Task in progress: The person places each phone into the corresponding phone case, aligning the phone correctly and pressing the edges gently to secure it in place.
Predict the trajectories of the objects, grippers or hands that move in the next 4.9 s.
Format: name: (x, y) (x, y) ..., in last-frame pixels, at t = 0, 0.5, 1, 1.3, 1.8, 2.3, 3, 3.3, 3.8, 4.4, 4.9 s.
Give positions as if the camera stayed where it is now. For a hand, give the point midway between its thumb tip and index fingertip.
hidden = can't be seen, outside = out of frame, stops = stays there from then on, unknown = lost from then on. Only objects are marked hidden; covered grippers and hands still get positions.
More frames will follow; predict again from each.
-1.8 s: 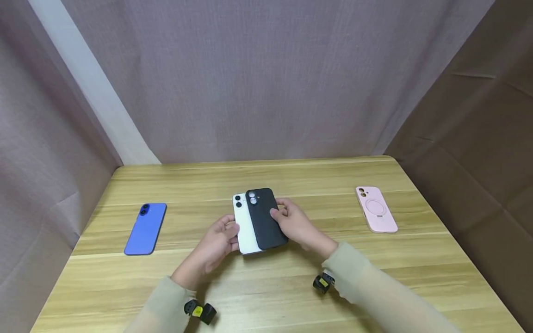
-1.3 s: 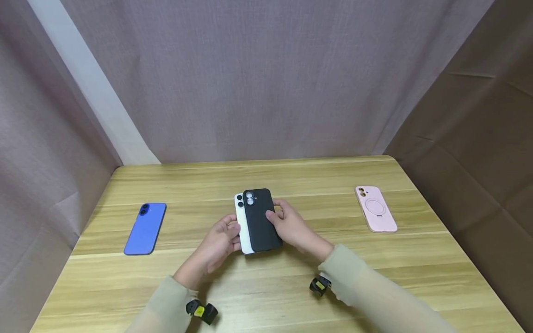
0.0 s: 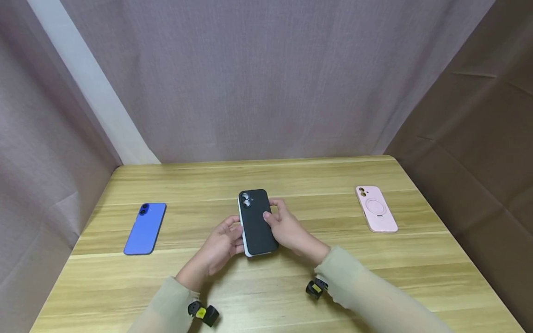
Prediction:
black phone case: (258, 222) (255, 223) (259, 228) (260, 229) (260, 231) (255, 239) (255, 236) (254, 231) (252, 232) (257, 219) (261, 215)
left hand: (254, 222) (257, 220) (261, 226) (263, 227) (260, 226) (251, 212) (255, 217) (261, 221) (261, 225) (263, 229) (266, 237)
right hand: (275, 207) (272, 208) (279, 200) (279, 202) (277, 204) (269, 210) (271, 207) (273, 205) (271, 209) (278, 204) (283, 198)

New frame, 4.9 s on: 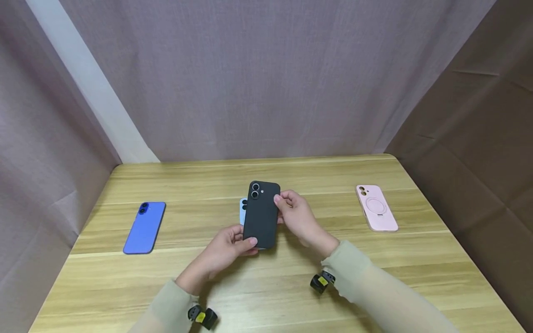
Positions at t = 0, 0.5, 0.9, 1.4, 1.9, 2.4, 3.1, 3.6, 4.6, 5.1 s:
black phone case: (261, 215) (262, 215) (260, 216) (259, 215) (253, 205) (244, 199) (250, 203) (250, 206) (249, 208) (255, 215)
left hand: (267, 236) (268, 239) (267, 239) (265, 236) (262, 228) (256, 222) (258, 226) (259, 229) stops
right hand: (283, 198) (283, 197) (281, 198) (279, 199) (273, 213) (269, 219) (270, 212) (270, 213) (269, 215) (273, 209)

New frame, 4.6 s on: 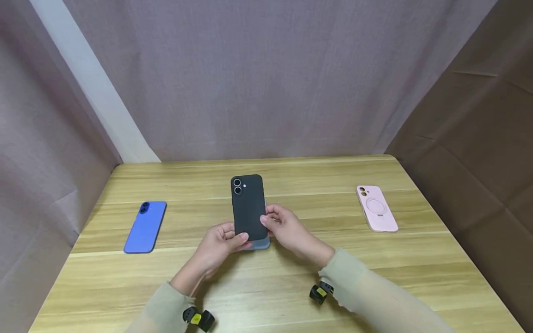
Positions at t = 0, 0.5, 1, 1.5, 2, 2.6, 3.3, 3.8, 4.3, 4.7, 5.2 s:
black phone case: (249, 208) (255, 215) (252, 226) (256, 233) (258, 235) (264, 224) (287, 220) stops
left hand: (259, 231) (260, 231) (251, 221) (255, 226) (258, 227) (263, 219) (288, 228) (293, 227) (297, 232) stops
right hand: (270, 215) (273, 210) (270, 214) (274, 208) (276, 207) (284, 215) (303, 210) (304, 212) (302, 218) stops

